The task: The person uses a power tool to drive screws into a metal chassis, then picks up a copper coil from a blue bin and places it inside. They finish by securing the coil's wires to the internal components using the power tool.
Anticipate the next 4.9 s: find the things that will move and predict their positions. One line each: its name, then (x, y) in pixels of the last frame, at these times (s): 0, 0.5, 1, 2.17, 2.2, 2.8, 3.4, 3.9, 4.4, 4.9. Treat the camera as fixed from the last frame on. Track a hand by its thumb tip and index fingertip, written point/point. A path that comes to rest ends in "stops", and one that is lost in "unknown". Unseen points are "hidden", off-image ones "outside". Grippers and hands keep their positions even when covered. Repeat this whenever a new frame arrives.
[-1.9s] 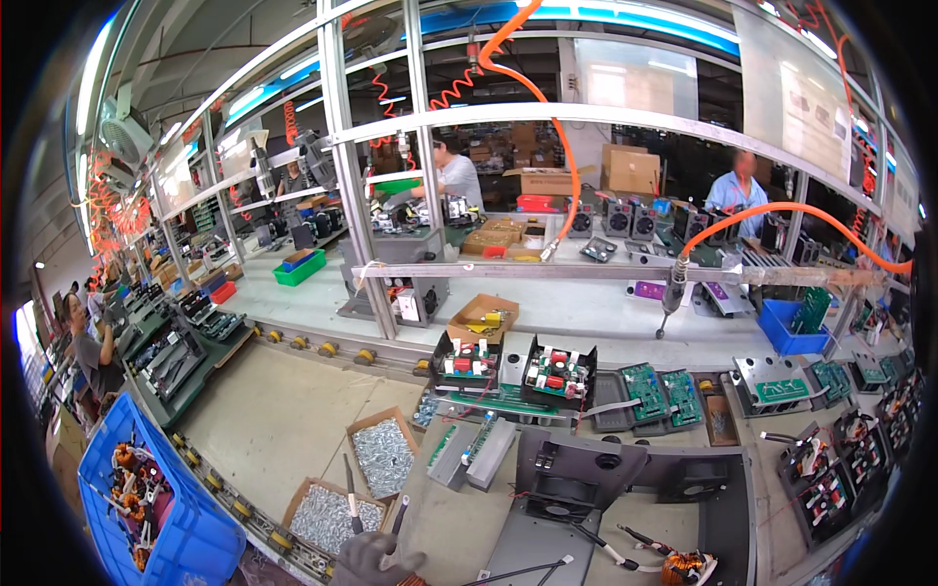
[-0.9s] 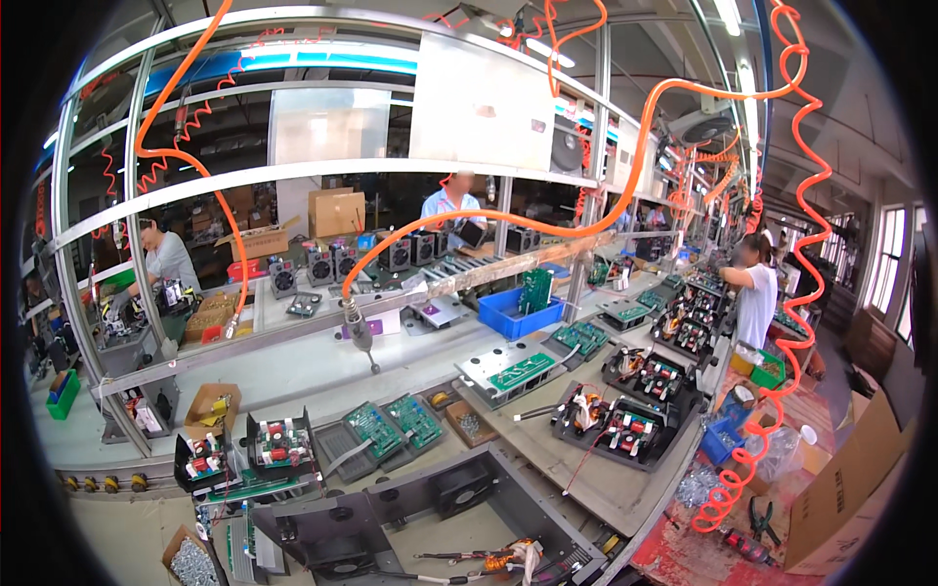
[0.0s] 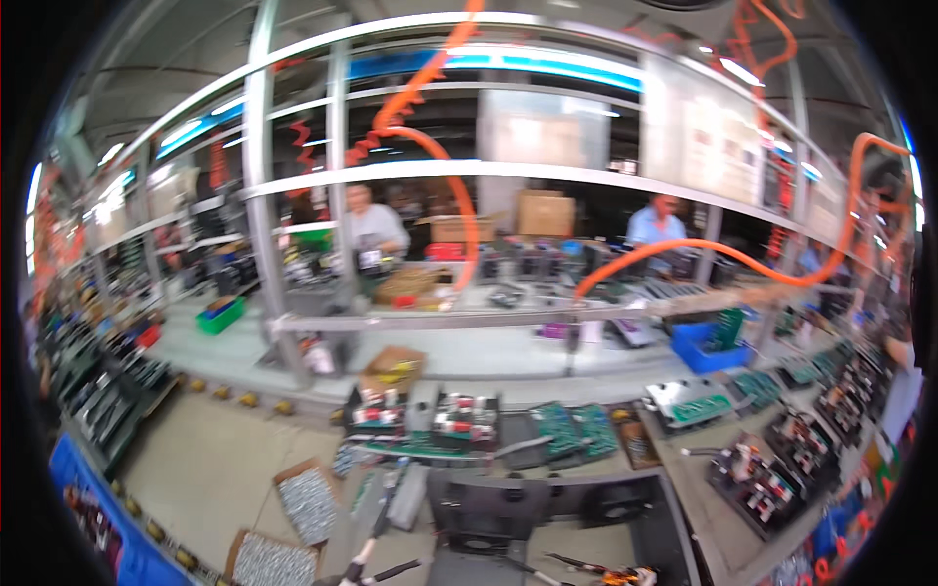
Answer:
copper coil with attached cables: (356, 580) outside outside outside outside outside outside outside outside hidden
left hand: outside/(342, 582) outside/(335, 584) outside/(335, 582) outside/(320, 584) outside/(320, 585) outside/(326, 583) outside outside outside outside

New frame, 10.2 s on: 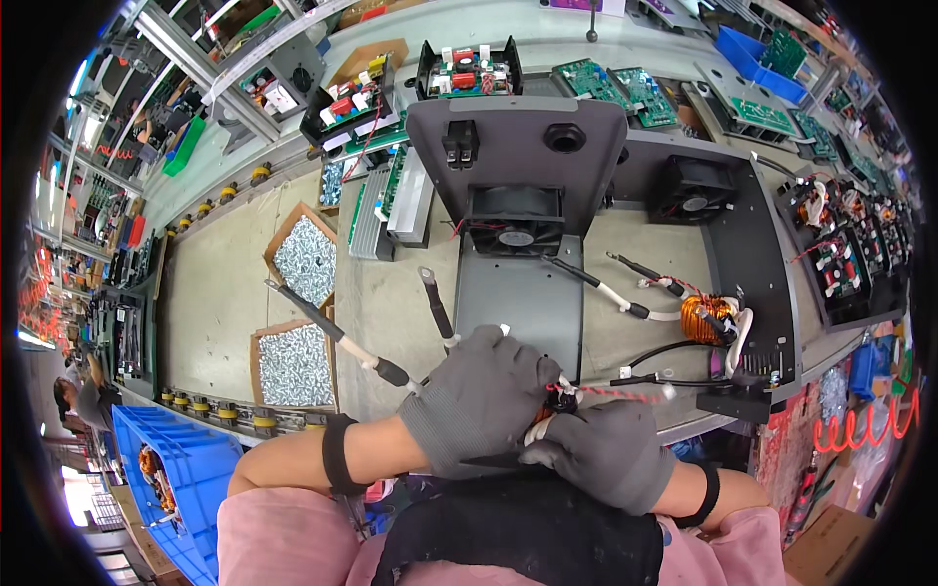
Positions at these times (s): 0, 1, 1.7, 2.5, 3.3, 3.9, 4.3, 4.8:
copper coil with attached cables: (544, 412) (434, 386) (413, 364) stops
dark metal chassis with fan: (517, 278) (528, 314) (501, 328) stops
red and black power screwdriver: hidden hidden hidden (809, 484) (751, 492) (436, 542) (466, 548) (474, 546)
small silver screw: hidden hidden hidden hidden hidden (408, 481) (431, 459) (472, 400)
left hand: (526, 396)/(533, 375) (429, 361)/(449, 310) (321, 366)/(322, 356) (261, 341)/(260, 331) (291, 411)/(282, 394) (379, 475)/(411, 473) (400, 485)/(432, 467) (408, 367)/(413, 299)
right hand: (540, 455)/(552, 436) (538, 150)/(556, 131) (625, 439)/(626, 424) (788, 508)/(809, 496) (733, 482)/(746, 456) (508, 526)/(511, 477) (527, 537)/(534, 483) (538, 518)/(562, 468)

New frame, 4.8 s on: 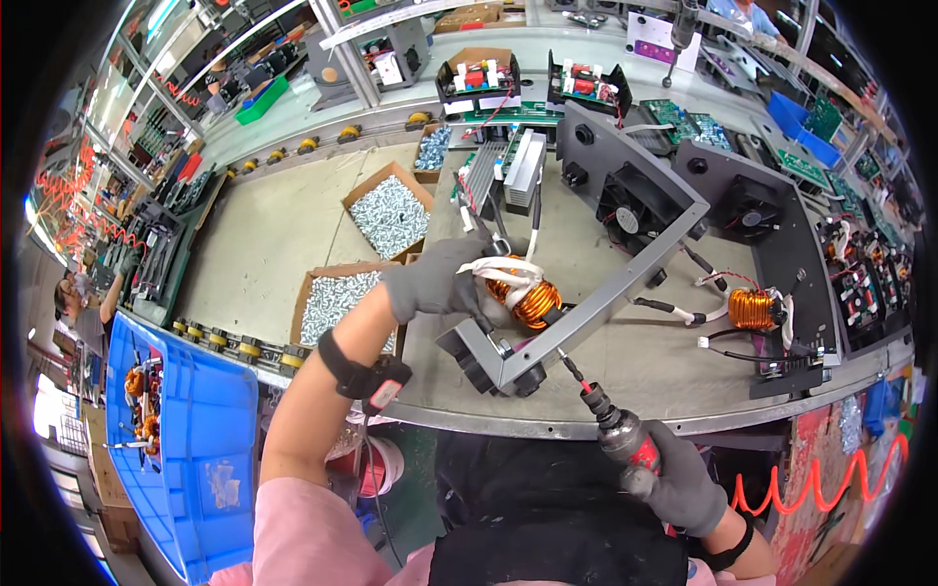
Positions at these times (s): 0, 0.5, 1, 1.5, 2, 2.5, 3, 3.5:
copper coil with attached cables: (526, 296) (583, 342) (550, 357) (529, 346) (549, 357) (592, 353) (597, 375) (605, 379)
dark metal chassis with fan: (616, 278) (658, 296) (636, 253) (609, 221) (615, 233) (644, 243) (655, 241) (654, 233)
red and black power screwdriver: (627, 438) (698, 475) (699, 472) (698, 471) (706, 459) (736, 455) (736, 454) (744, 442)
left hand: (491, 321)/(509, 256) (572, 361)/(560, 329) (529, 381)/(543, 346) (515, 367)/(528, 329) (536, 379)/(551, 345) (570, 369)/(603, 325) (557, 395)/(618, 369) (570, 397)/(631, 358)
right hand: (618, 481)/(633, 440) (679, 539)/(700, 465) (687, 508)/(690, 449) (685, 510)/(686, 453) (694, 506)/(701, 440) (721, 510)/(733, 439) (722, 506)/(731, 437) (732, 488)/(743, 416)

